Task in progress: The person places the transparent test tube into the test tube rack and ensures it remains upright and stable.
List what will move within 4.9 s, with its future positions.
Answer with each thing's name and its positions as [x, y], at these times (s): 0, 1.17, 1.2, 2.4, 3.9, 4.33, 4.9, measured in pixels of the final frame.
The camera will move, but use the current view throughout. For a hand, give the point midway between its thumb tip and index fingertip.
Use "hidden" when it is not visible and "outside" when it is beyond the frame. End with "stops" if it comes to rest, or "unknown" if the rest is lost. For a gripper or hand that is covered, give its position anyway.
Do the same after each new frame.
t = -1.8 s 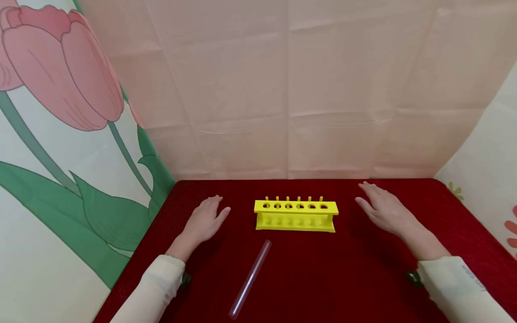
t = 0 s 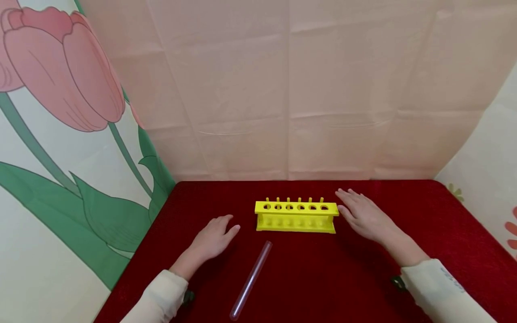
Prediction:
left hand: [244, 222] [258, 238] [258, 238] [266, 268] stops
right hand: [348, 202] [337, 205] stops

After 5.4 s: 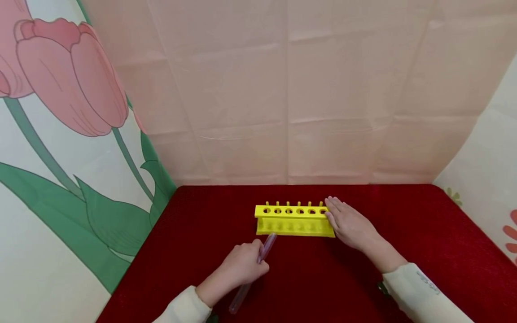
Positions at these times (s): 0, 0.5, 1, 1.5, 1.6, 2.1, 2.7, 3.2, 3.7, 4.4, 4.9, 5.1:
transparent test tube: [254, 272] [260, 266] [265, 260] [270, 252] [271, 251] [275, 246] [279, 242] [284, 238] [288, 235] [293, 232] [295, 228] [296, 227]
left hand: [272, 262] [279, 257] [281, 252] [287, 243] [288, 242] [293, 238] [298, 233] [302, 230] [306, 226] [310, 223] [313, 219] [313, 217]

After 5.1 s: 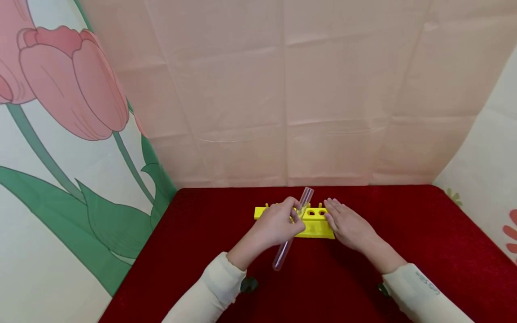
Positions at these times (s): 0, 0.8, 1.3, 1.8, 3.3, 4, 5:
transparent test tube: [294, 228] [294, 222] [297, 220] [299, 218] [306, 211] [310, 207] [312, 203]
left hand: [311, 218] [311, 210] [313, 208] [314, 206] [322, 201] [326, 199] [327, 195]

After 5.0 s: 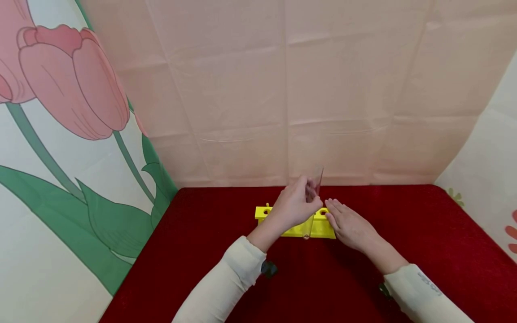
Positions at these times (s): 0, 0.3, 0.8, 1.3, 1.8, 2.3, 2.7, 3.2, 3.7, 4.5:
transparent test tube: [313, 203] [314, 201] [314, 197] [315, 195] [316, 192] [318, 189] [321, 187] stops
left hand: [328, 195] [328, 193] [329, 190] [330, 188] [331, 185] [334, 181] stops

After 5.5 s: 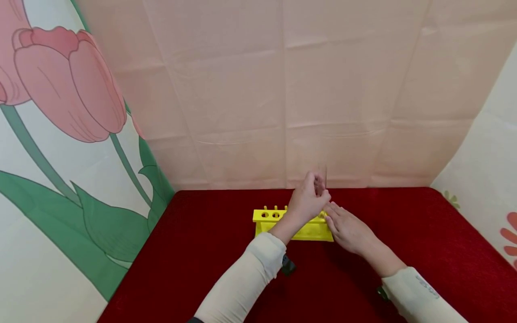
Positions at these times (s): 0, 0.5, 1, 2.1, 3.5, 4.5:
transparent test tube: [322, 196] [323, 197] [323, 199] [322, 204] [322, 207] [322, 209]
left hand: [337, 188] [337, 192] [336, 194] [337, 197] [338, 200] [336, 203]

